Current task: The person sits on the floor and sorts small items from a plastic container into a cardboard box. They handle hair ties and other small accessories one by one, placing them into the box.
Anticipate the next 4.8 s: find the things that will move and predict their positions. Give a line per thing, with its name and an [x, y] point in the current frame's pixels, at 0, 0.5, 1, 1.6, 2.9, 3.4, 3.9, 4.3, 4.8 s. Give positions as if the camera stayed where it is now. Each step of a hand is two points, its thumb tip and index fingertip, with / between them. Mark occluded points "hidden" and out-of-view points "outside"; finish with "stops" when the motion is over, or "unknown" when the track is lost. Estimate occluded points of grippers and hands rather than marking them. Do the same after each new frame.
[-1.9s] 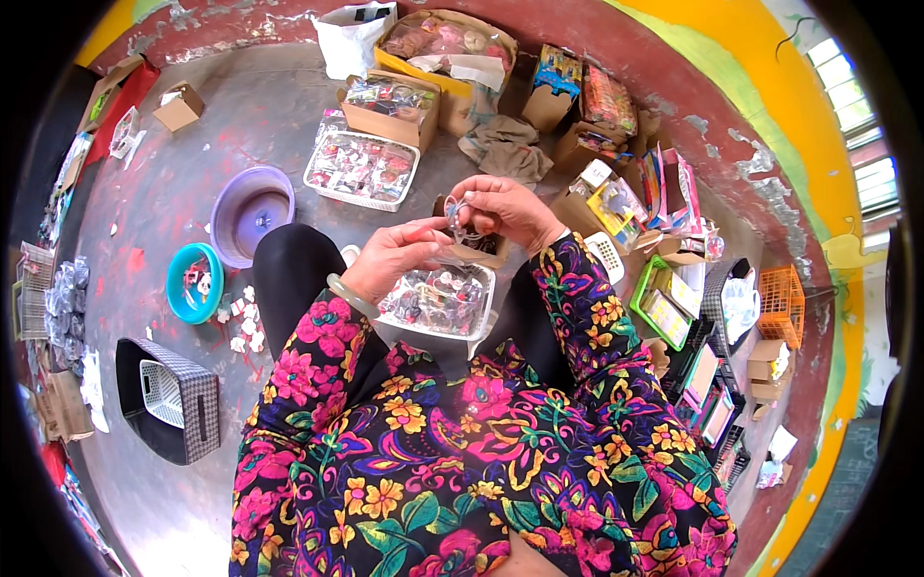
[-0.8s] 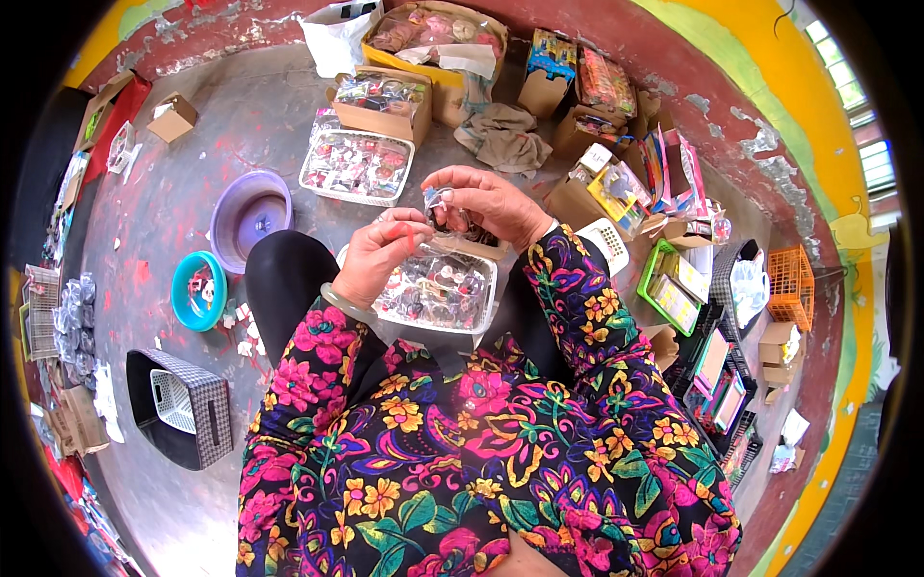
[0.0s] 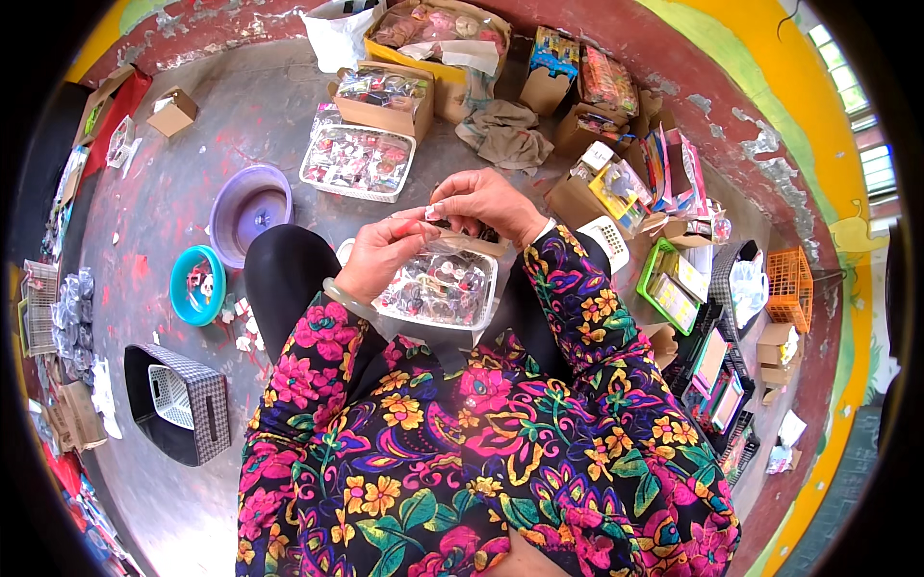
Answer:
small clear plastic accessory bag: [430, 231] [423, 225] [425, 242] [394, 221] [400, 215] [406, 228] [420, 237] stops
hair tie with pink charm: [433, 213] [426, 215] [443, 203] [464, 193] hidden hidden hidden hidden hidden
hair tie with blue charm: hidden hidden hidden hidden [423, 198] [444, 181] [424, 230] [429, 235] [430, 235]
red adhesive backing strip: hidden hidden [413, 236] [384, 212] [373, 203] [402, 216] [412, 221] [420, 225] [424, 223]
left hand: [423, 237]/[435, 232] [417, 229]/[428, 216] [425, 248]/[439, 238] [400, 222]/[409, 217] [391, 214]/[407, 206] [409, 227]/[415, 230] [416, 235]/[420, 236] [423, 230]/[435, 235] [418, 226]/[437, 229]
right hand: [440, 207]/[436, 207] [432, 206]/[426, 201] [445, 200]/[432, 198] [471, 190]/[480, 198] [430, 224]/[414, 177] [464, 181]/[454, 177] [435, 224]/[433, 220] [438, 223]/[442, 225] [433, 238]/[447, 236]

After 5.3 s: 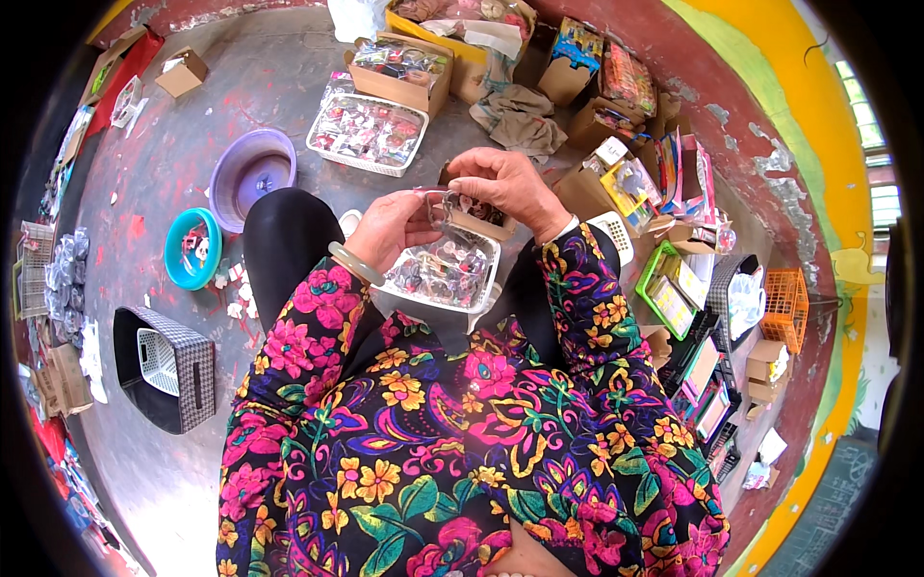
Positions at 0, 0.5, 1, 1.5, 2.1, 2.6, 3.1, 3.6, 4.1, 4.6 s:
right hand: [458, 183]/[456, 178] [460, 188]/[460, 186] [457, 200]/[455, 197] [474, 180]/[451, 163] [465, 199]/[442, 178] [464, 201]/[444, 185] [461, 209]/[427, 180] [470, 190]/[434, 160] [459, 206]/[429, 181] [453, 195]/[446, 172]

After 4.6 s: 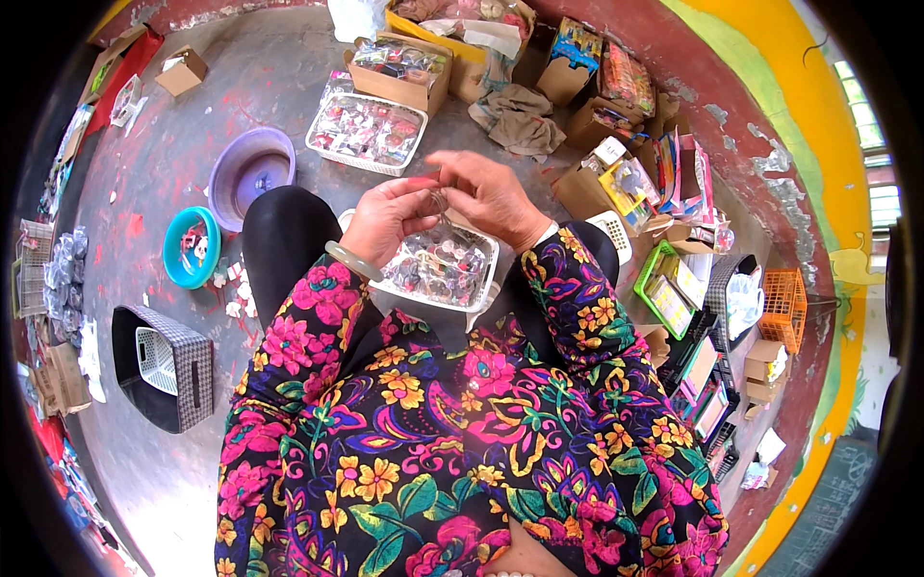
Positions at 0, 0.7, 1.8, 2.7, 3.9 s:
small clear plastic accessory bag: [429, 199] [439, 190] [439, 197] [429, 203] [429, 222]
red adhesive backing strip: [419, 183] [429, 153] [424, 172] [425, 184] hidden
left hand: [422, 191]/[434, 181] [422, 187]/[428, 180] [417, 185]/[425, 178] [419, 192]/[429, 190] [431, 217]/[439, 215]
right hand: [450, 193]/[442, 169] [457, 162]/[452, 169] [446, 179]/[442, 190] [449, 182]/[448, 174] [435, 211]/[437, 209]

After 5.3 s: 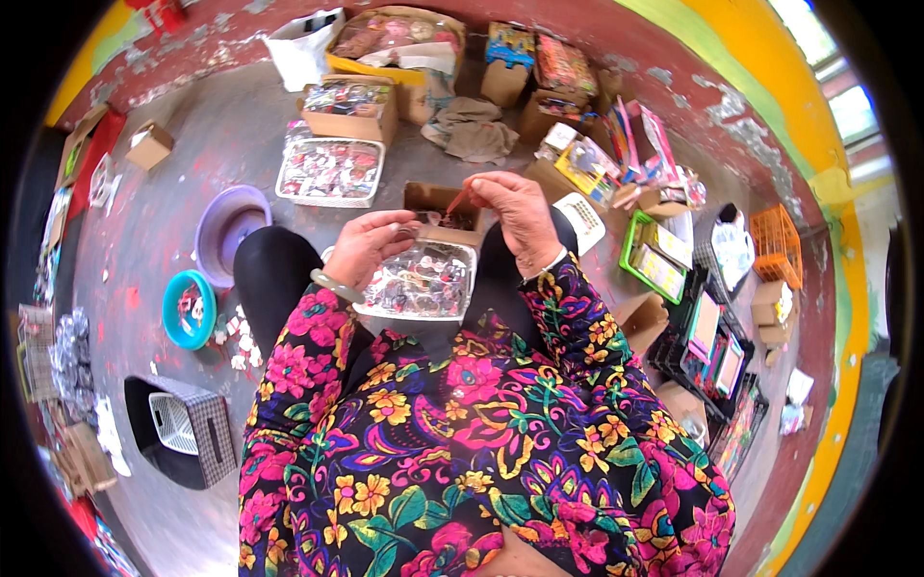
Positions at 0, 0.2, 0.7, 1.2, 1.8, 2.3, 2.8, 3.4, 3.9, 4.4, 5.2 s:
small clear plastic accessory bag: [411, 228] [401, 232] [394, 237] [394, 239] [392, 241] [393, 241] [395, 241] [389, 245] [409, 239] [417, 240] [422, 249]
red adhesive backing strip: [458, 199] [576, 204] hidden hidden hidden hidden hidden hidden hidden hidden hidden
left hand: [396, 225]/[409, 214] [388, 226]/[403, 215] [381, 227]/[396, 217] [381, 228]/[396, 218] [380, 229]/[395, 219] [381, 229]/[395, 220] [383, 230]/[396, 221] [380, 231]/[393, 223] [392, 227]/[411, 218] [402, 233]/[413, 227] [401, 235]/[413, 225]
right hand: [482, 184]/[472, 182] [584, 206]/[577, 201] [591, 325]/[590, 323] [579, 359]/[582, 362] [588, 364]/[584, 358] [599, 339]/[593, 337] [597, 344]/[592, 346] [611, 316]/[600, 323] [538, 200]/[532, 186] [434, 232]/[431, 232] [443, 233]/[431, 221]

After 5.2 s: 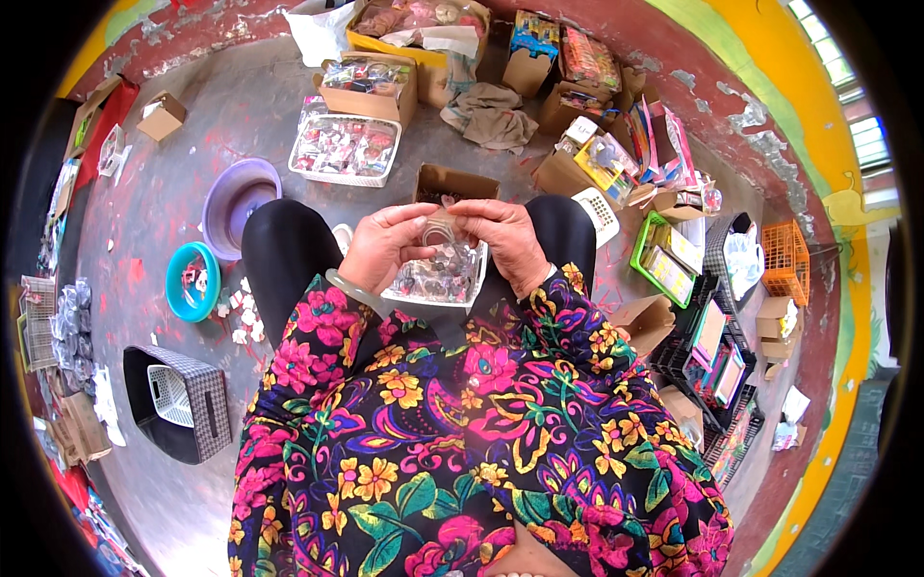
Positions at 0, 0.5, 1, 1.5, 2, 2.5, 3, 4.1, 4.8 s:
small clear plastic accessory bag: [440, 235] [440, 239] [439, 234] [444, 236] [440, 243] [437, 254] [439, 243] [412, 247] hidden
left hand: [420, 220]/[433, 210] [415, 221]/[427, 215] [419, 218]/[422, 195] [424, 223]/[429, 212] [437, 246]/[440, 219] [434, 250]/[435, 244] [424, 237]/[428, 237] [353, 197]/[365, 197] [350, 199]/[360, 207]
right hand: [464, 221]/[451, 207] [464, 219]/[455, 218] [472, 206]/[459, 203] [458, 219]/[452, 217] [449, 239]/[449, 232] [448, 247]/[445, 243] [461, 226]/[457, 224] [425, 233]/[427, 231] [632, 175]/[629, 176]

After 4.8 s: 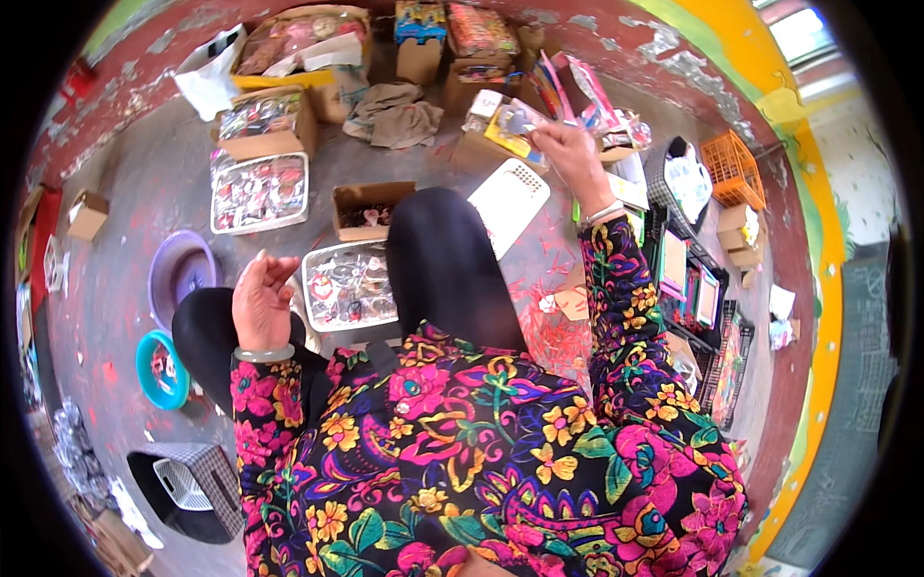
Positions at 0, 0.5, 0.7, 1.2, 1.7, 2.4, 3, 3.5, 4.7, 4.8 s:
empty clear bag with red strip: hidden [493, 230] [493, 230] [481, 229] [519, 201] [323, 215] [305, 243] [280, 262] [312, 252] [316, 253]
left hand: [259, 257]/[270, 262] [268, 263]/[278, 275] [272, 265]/[282, 276] [274, 265]/[284, 276] [275, 264]/[284, 275] [294, 255]/[285, 228] [303, 258]/[304, 249] [307, 263]/[303, 252] [316, 255]/[328, 241] [315, 256]/[328, 243]
right hand: [535, 138]/[533, 139] [508, 216]/[518, 208] [493, 213]/[511, 200] [488, 223]/[491, 224] [514, 197]/[515, 197] [353, 211]/[351, 222] [336, 217]/[338, 232] [332, 216]/[334, 251] [334, 269]/[323, 254] [334, 271]/[323, 257]

